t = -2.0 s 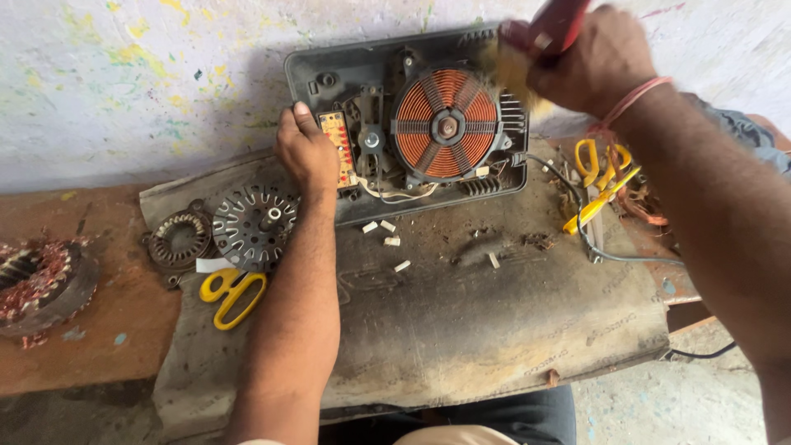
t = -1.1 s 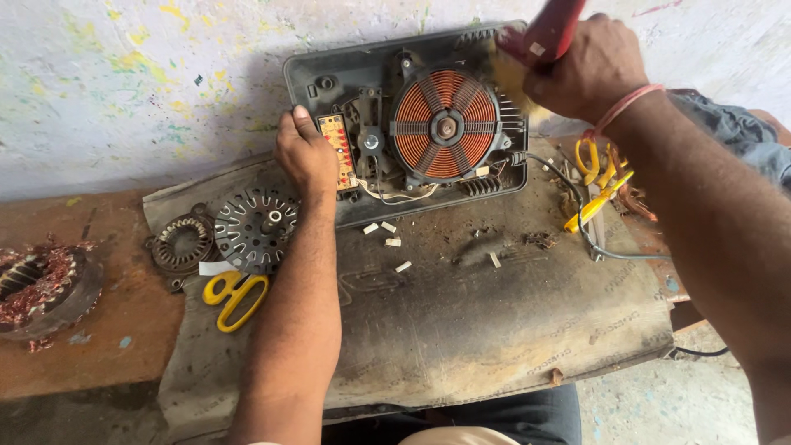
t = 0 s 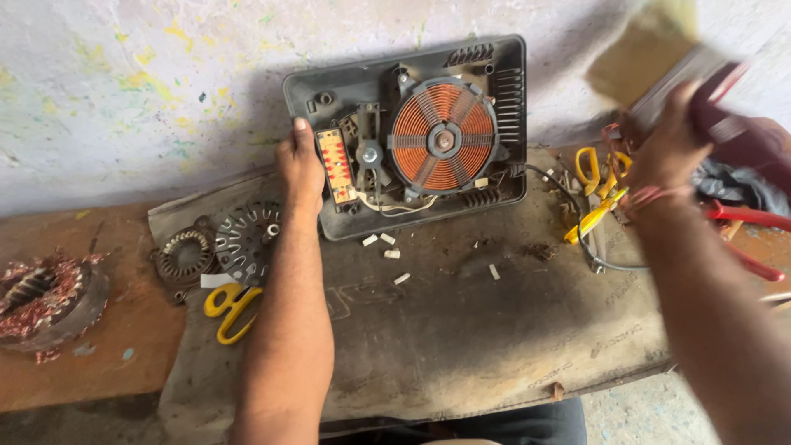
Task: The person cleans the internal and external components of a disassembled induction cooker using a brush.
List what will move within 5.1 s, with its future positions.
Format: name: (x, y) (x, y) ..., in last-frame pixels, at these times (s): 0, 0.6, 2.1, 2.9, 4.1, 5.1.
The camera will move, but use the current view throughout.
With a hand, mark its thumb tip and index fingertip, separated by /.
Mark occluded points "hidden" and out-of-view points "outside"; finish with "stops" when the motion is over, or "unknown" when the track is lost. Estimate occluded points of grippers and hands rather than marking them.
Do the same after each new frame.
open induction cooker with copper coil: (410, 138) (431, 146) (438, 150) (456, 146) (410, 143) (410, 143)
red-handled paintbrush: (707, 105) (629, 148) (666, 166) (644, 162) (531, 269) (533, 237)
left hand: (301, 121)/(323, 133) (295, 133)/(310, 157) (272, 172)/(280, 172) (264, 162)/(279, 177) (296, 121)/(314, 151) (297, 122)/(317, 148)
right hand: (690, 82)/(695, 80) (566, 140)/(578, 111) (596, 174)/(616, 125) (598, 161)/(622, 121) (533, 271)/(523, 242) (531, 243)/(544, 222)

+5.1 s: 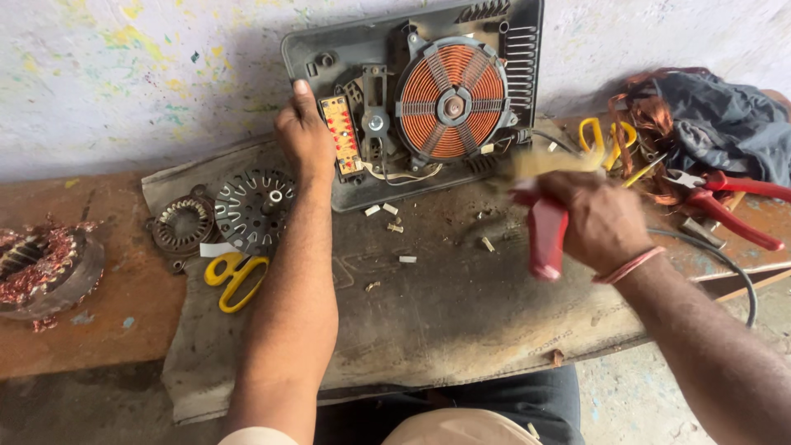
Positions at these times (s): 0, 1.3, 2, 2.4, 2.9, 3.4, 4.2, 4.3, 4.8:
open induction cooker with copper coil: (418, 109) (416, 108) (487, 119) (485, 127) (476, 130) (430, 97) (428, 85) (425, 90) (414, 100)
red-handled paintbrush: (548, 205) (692, 143) (689, 162) (689, 162) (689, 162) (689, 162) (689, 162) (689, 162) (683, 168)
left hand: (300, 84)/(320, 113) (296, 86)/(318, 121) (341, 146)/(344, 99) (338, 156)/(348, 109) (324, 139)/(331, 103) (247, 82)/(269, 107) (246, 88)/(270, 124) (258, 88)/(281, 122) (291, 73)/(309, 109)
right hand: (542, 213)/(556, 191) (685, 142)/(692, 121) (560, 134)/(564, 110) (556, 145)/(570, 111) (553, 147)/(575, 96) (593, 99)/(605, 77) (578, 90)/(589, 75) (576, 88)/(590, 83) (657, 195)/(641, 167)

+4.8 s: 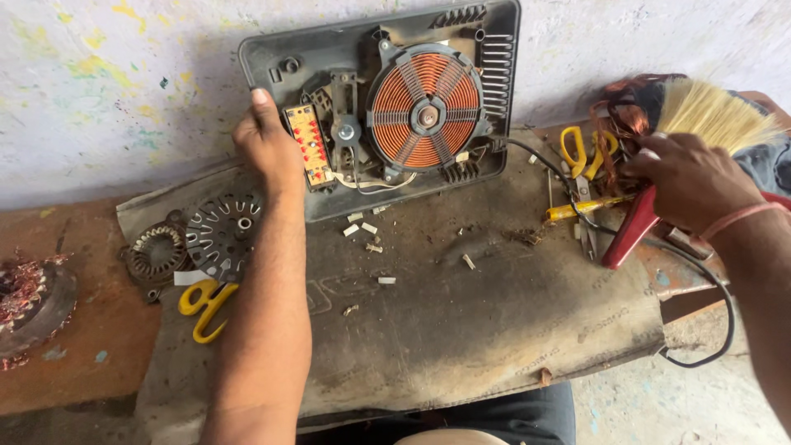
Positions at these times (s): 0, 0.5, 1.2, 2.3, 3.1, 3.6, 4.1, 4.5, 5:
red-handled paintbrush: (667, 176) (705, 151) (562, 206) (524, 194) (445, 269) (430, 252) (416, 274) (463, 237) (408, 269)
right hand: (643, 204)/(626, 175) (655, 191)/(667, 151) (522, 204)/(562, 187) (515, 183)/(535, 182) (438, 263)/(426, 239) (422, 254)/(418, 226) (412, 277)/(399, 247) (449, 241)/(449, 218) (401, 264)/(395, 232)

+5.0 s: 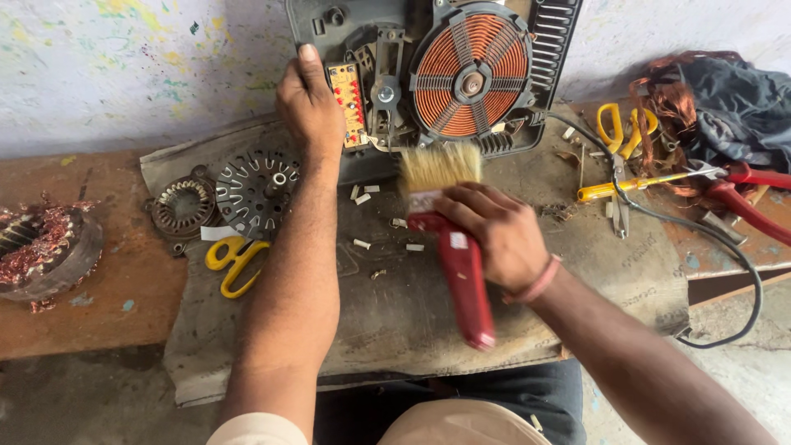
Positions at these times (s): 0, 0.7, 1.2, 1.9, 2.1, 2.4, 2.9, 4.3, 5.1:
red-handled paintbrush: (454, 231) (518, 194) (522, 199) (485, 201) (518, 189) (490, 203) (519, 162) (532, 162) (648, 85)
left hand: (308, 48)/(328, 79) (310, 49)/(326, 68) (302, 48)/(321, 78) (300, 49)/(318, 76) (304, 48)/(315, 69) (303, 49)/(319, 72) stops
right hand: (443, 227)/(440, 194) (512, 199)/(523, 186) (515, 202)/(521, 184) (475, 198)/(480, 172) (522, 191)/(530, 172) (489, 211)/(492, 180) (520, 173)/(532, 160) (540, 176)/(550, 159) (627, 82)/(644, 73)

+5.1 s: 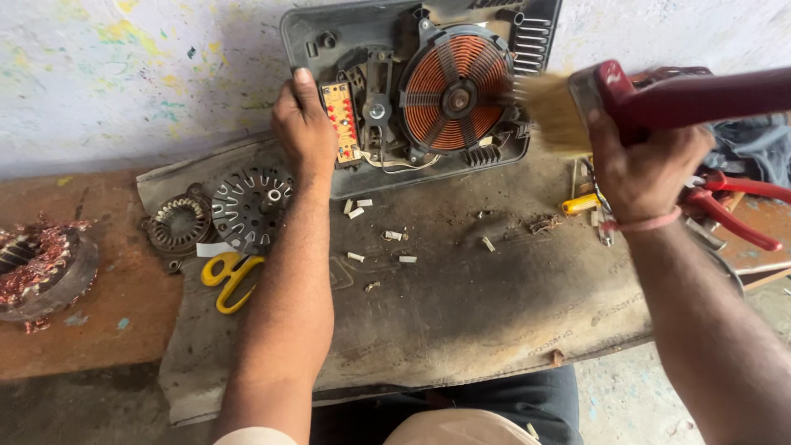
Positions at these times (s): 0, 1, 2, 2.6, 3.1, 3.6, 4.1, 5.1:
open induction cooker with copper coil: (420, 95) (427, 89) (436, 93) (426, 90) (435, 92) (428, 95) (435, 92) (432, 88)
red-handled paintbrush: (618, 103) (621, 121) (634, 97) (595, 97) (618, 85) (598, 101) (599, 113) (726, 174)
right hand: (599, 101)/(614, 92) (593, 121)/(600, 110) (607, 85)/(621, 103) (582, 85)/(603, 98) (586, 79)/(604, 86) (580, 96)/(600, 117) (563, 93)/(582, 108) (706, 168)/(747, 162)

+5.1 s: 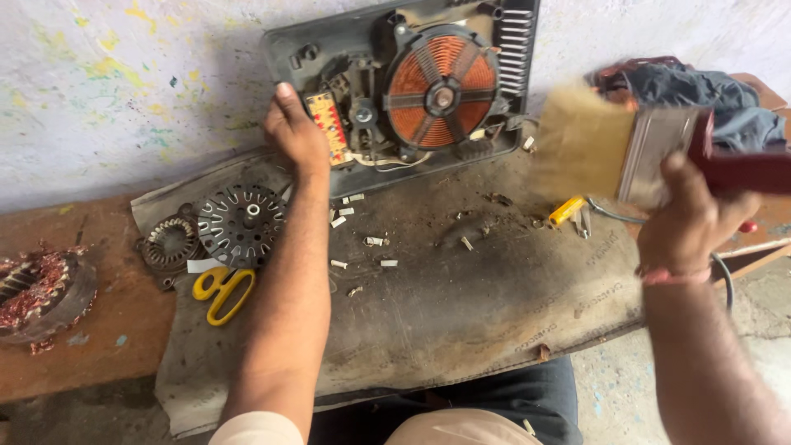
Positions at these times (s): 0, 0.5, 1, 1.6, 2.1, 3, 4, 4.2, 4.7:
open induction cooker with copper coil: (404, 95) (416, 98) (418, 101) (418, 101) (418, 101) (429, 93) (434, 95) (435, 98) (448, 93)
red-handled paintbrush: (695, 161) (576, 233) (612, 238) (571, 289) (319, 196) (397, 118) (413, 144) (409, 106) (463, 93)
left hand: (279, 85)/(306, 105) (302, 89)/(322, 107) (320, 120)/(339, 116) (528, 298)/(535, 251) (358, 201)/(329, 164) (418, 131)/(404, 122) (419, 174)/(414, 145) (427, 118)/(400, 100) (462, 104)/(446, 59)
right hand: (674, 156)/(714, 148) (552, 246)/(576, 220) (585, 252)/(603, 236) (571, 300)/(558, 265) (524, 147)/(548, 115) (522, 117)/(546, 85) (522, 124)/(545, 95) stops

